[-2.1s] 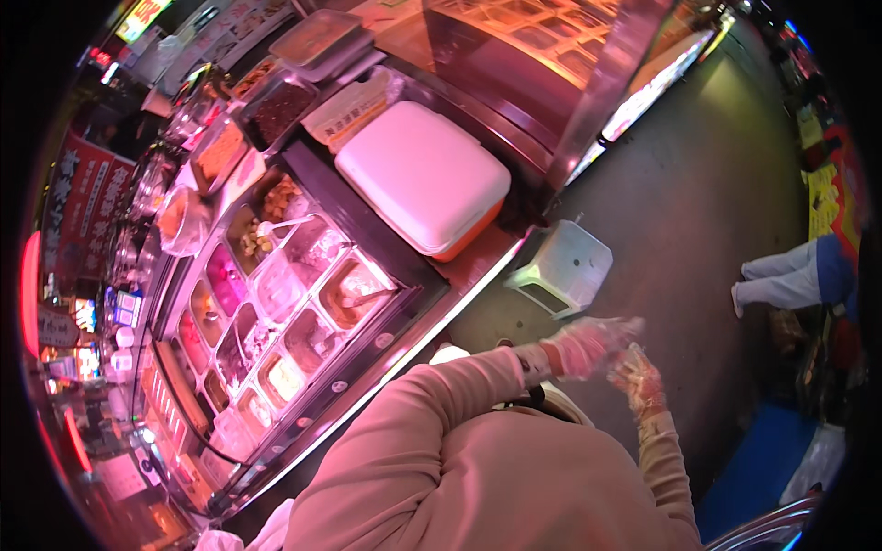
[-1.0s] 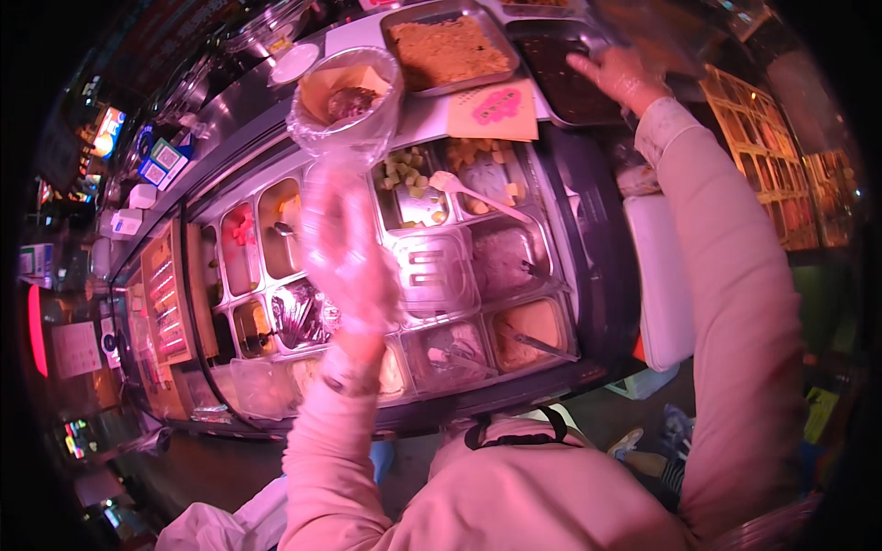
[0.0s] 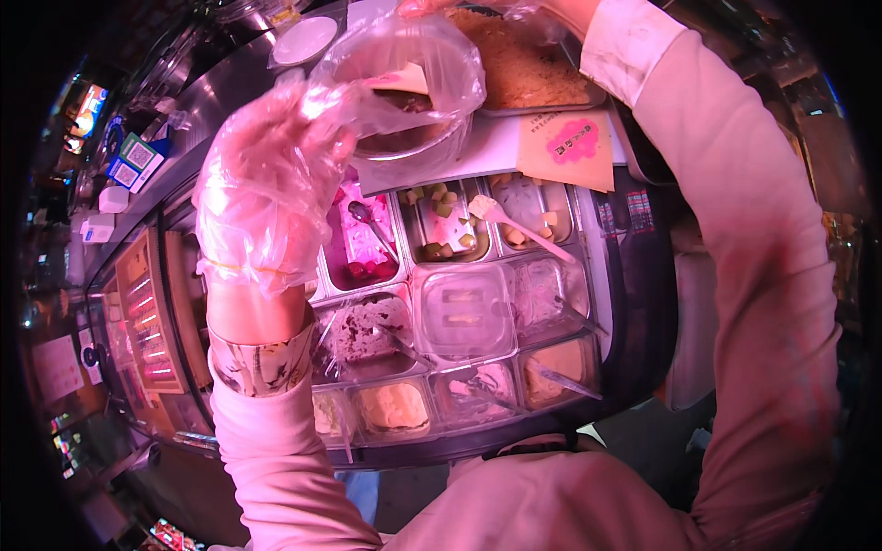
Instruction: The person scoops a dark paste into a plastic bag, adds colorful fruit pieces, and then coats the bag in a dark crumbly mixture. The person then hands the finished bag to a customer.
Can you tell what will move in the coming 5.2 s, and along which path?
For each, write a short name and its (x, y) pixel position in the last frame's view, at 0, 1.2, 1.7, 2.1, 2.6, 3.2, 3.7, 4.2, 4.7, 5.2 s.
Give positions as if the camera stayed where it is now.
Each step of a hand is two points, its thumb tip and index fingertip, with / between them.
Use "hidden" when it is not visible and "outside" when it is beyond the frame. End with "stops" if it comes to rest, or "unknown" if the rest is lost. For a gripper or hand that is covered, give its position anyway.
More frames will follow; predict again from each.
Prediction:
clear plastic bag with paper-wrapped dessert: (400, 85) outside outside outside outside outside outside hidden hidden hidden

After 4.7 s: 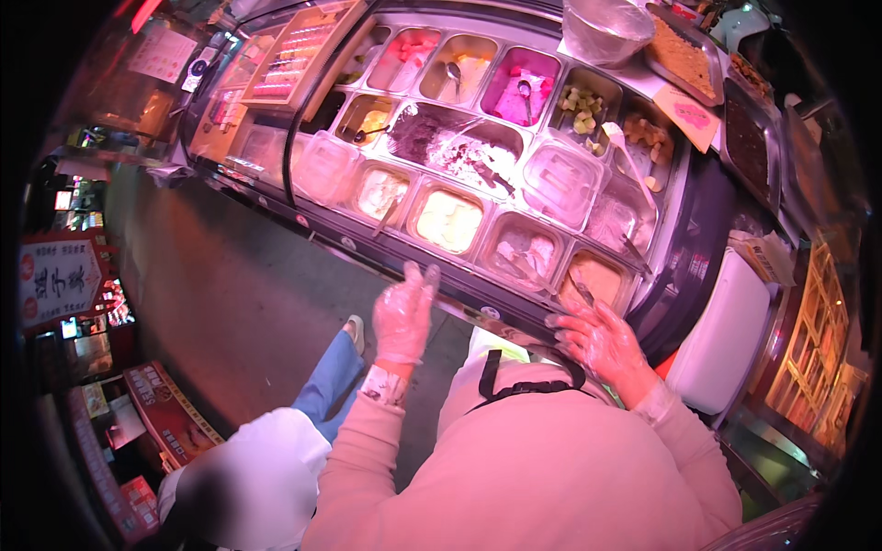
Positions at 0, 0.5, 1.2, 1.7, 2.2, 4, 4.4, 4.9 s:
clear square plastic lid: (325, 168) (330, 161) (336, 175) (339, 174) (370, 186) (399, 184) (394, 191) (398, 195)
left hand: (432, 283)/(418, 273) (347, 189)/(329, 193) (333, 169)/(326, 164) (350, 179)/(342, 177) (328, 181)/(324, 179) (374, 176)/(381, 166) (373, 190)/(372, 183) (393, 218)/(377, 189)
right hand: (599, 301)/(571, 306) (561, 292)/(535, 295) (365, 162)/(364, 152) (352, 156)/(354, 160) (395, 167)/(397, 164) (435, 214)/(425, 206) (418, 227)/(404, 211) (406, 230)/(399, 212)

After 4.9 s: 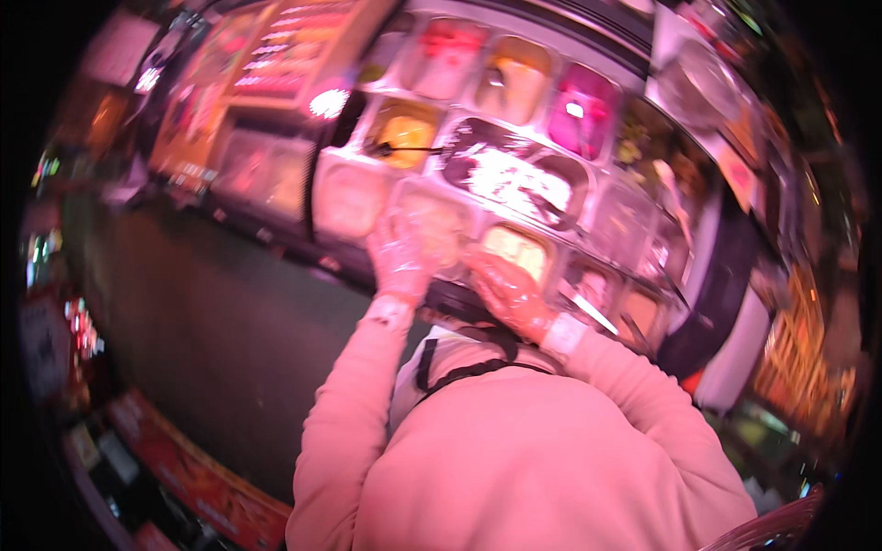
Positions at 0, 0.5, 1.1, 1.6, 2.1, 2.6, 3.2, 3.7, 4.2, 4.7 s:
clear square plastic lid: (622, 220) (622, 220) (623, 216) (619, 231) (512, 264) (519, 261) stops
left hand: (434, 252)/(413, 219) (458, 232)/(460, 212) (476, 237)/(475, 224) (431, 251)/(429, 235) (474, 283)/(480, 259) (502, 318)/(510, 292) (607, 367)/(608, 361) (647, 428)/(645, 425) (668, 455)/(665, 452) (691, 419)/(691, 413)
right hand: (479, 282)/(470, 262) (614, 266)/(617, 263) (634, 240)/(638, 246) (628, 278)/(639, 278) (528, 291)/(536, 298) (582, 313)/(585, 321) (673, 323)/(648, 298) (698, 381)/(691, 366) (705, 405)/(698, 395) (659, 442)/(657, 444)

